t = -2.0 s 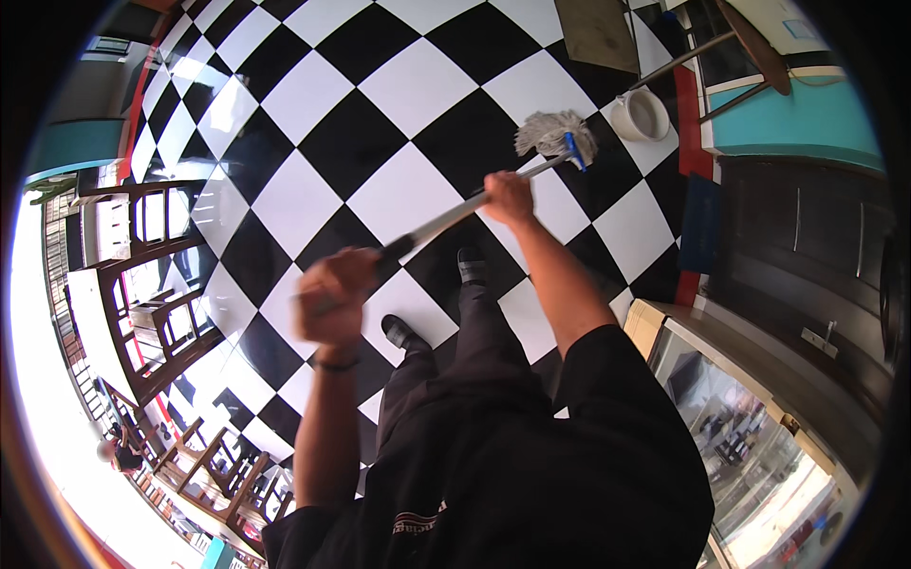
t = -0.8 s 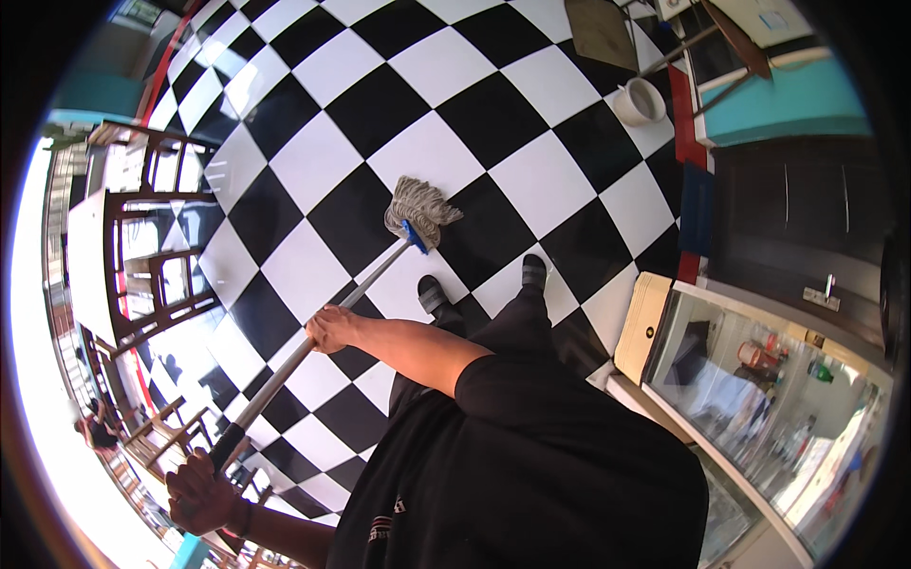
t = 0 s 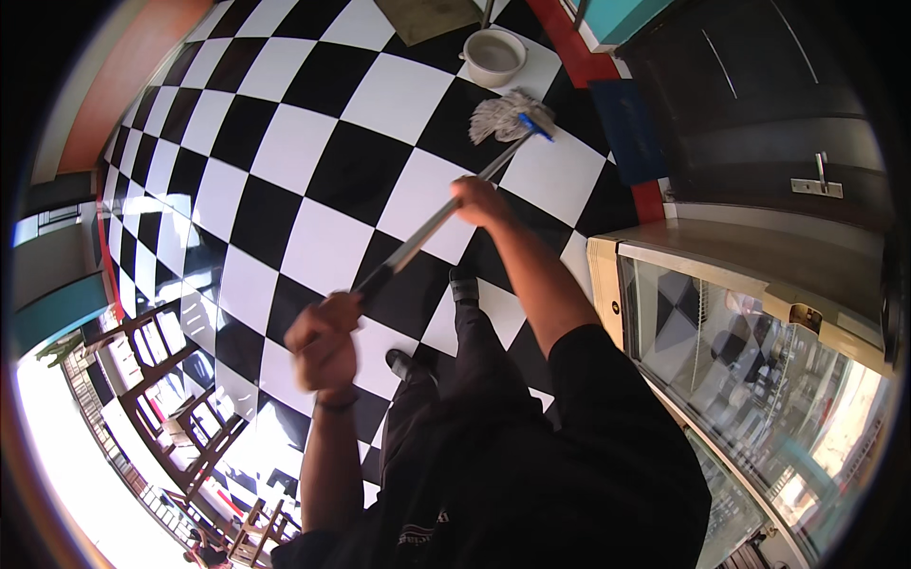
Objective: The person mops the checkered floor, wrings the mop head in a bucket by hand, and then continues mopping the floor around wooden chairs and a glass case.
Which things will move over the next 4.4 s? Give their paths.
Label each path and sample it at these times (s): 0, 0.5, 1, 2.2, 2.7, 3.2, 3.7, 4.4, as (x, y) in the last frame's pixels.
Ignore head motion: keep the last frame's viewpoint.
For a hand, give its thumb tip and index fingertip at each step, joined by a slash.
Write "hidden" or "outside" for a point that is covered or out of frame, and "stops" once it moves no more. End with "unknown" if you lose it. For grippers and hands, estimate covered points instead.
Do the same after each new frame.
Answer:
string mop with metal handle: (490, 171) (517, 208) (361, 405) (642, 239) (506, 314) (343, 434) (486, 404) (603, 471)
left hand: (325, 342)/(333, 343) (356, 364)/(367, 367) outside (520, 346)/(527, 352) (329, 518)/(351, 511) outside (327, 557)/(339, 556) outside
right hand: (458, 203)/(459, 200) (469, 228)/(485, 223) (337, 417)/(340, 409) (567, 245)/(572, 243) (439, 306)/(451, 299) (319, 442)/(322, 430) (428, 408)/(428, 401) (539, 425)/(544, 426)

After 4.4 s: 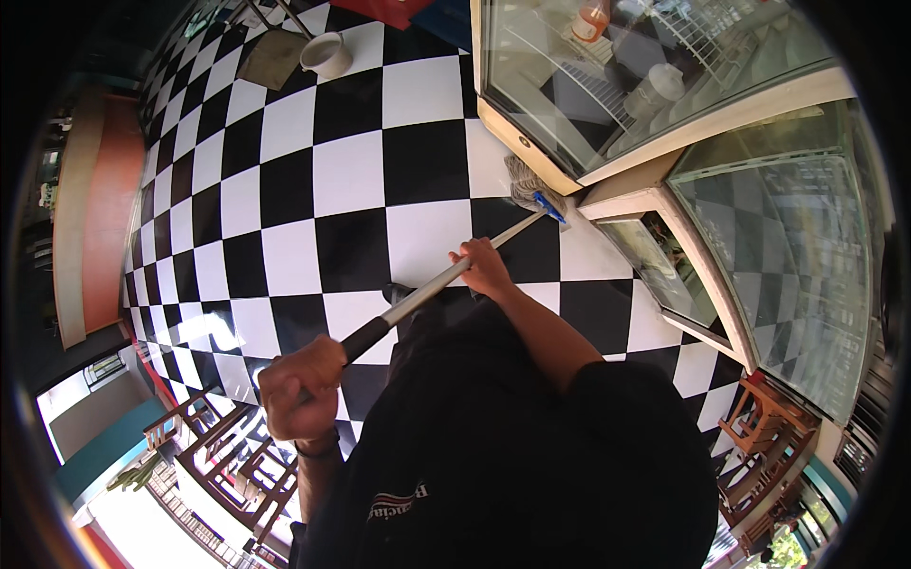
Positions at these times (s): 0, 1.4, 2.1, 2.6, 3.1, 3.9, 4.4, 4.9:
string mop with metal handle: (503, 236) (499, 222) (392, 144) (551, 251) (613, 275) (521, 229) (648, 332) (637, 347)
left hand: (278, 388)/(311, 397) (230, 352)/(277, 377) (137, 218)/(167, 241) (286, 181)/(307, 214) (511, 262)/(479, 287) (174, 247)/(220, 322) (619, 312)/(592, 322) (587, 392)/(565, 379)
right hand: (448, 258)/(461, 260) (429, 245)/(438, 247) (335, 186)/(343, 183) (477, 251)/(487, 252) (552, 253)/(553, 269) (424, 238)/(430, 237) (586, 307)/(588, 314) (590, 327)/(596, 339)

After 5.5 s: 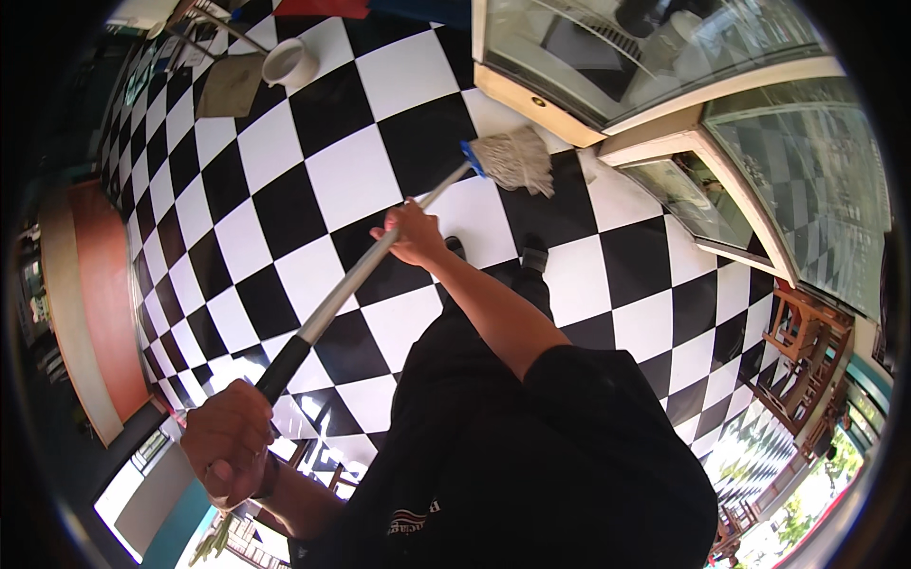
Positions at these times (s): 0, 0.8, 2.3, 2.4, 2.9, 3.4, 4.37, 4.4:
string mop with metal handle: (433, 195) (540, 322) (325, 373) (308, 379) (385, 382) (622, 411) (478, 434) (458, 432)
left hand: (224, 474)/(244, 473) (266, 480)/(282, 454) (276, 545)/(285, 522) (265, 545)/(273, 525) (257, 531)/(258, 515) (491, 481)/(511, 470) outside/(390, 550) outside/(376, 550)
right hand: (377, 235)/(395, 231) (443, 327)/(454, 313) (319, 349)/(333, 340) (306, 364)/(319, 353) (347, 400)/(352, 386) (567, 383)/(577, 372) (439, 369)/(453, 377) (421, 371)/(436, 376)

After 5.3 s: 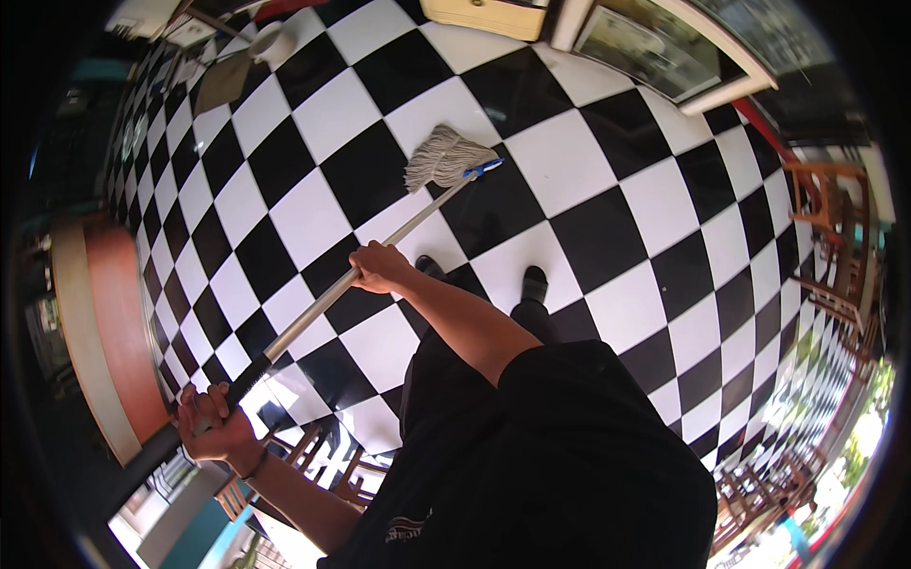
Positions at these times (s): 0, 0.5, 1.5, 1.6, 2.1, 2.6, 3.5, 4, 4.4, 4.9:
string mop with metal handle: (403, 232) (677, 253) (345, 280) (304, 302) (296, 366) (477, 307) (610, 314) (340, 354) (334, 401) (508, 373)
left hand: (178, 409)/(189, 389) (574, 214)/(601, 231) (241, 476)/(261, 451) (232, 495)/(246, 470) (242, 538)/(232, 514) (288, 478)/(293, 453) (521, 477)/(534, 466) (260, 547)/(260, 520) (265, 568)/(251, 543) (306, 561)/(286, 524)
right hand: (352, 281)/(362, 270) (615, 241)/(620, 241) (356, 283)/(375, 283) (325, 312)/(341, 306) (306, 395)/(312, 383) (427, 328)/(434, 318) (551, 284)/(564, 287) (330, 368)/(342, 356) (330, 418)/(334, 411) (430, 389)/(437, 378)

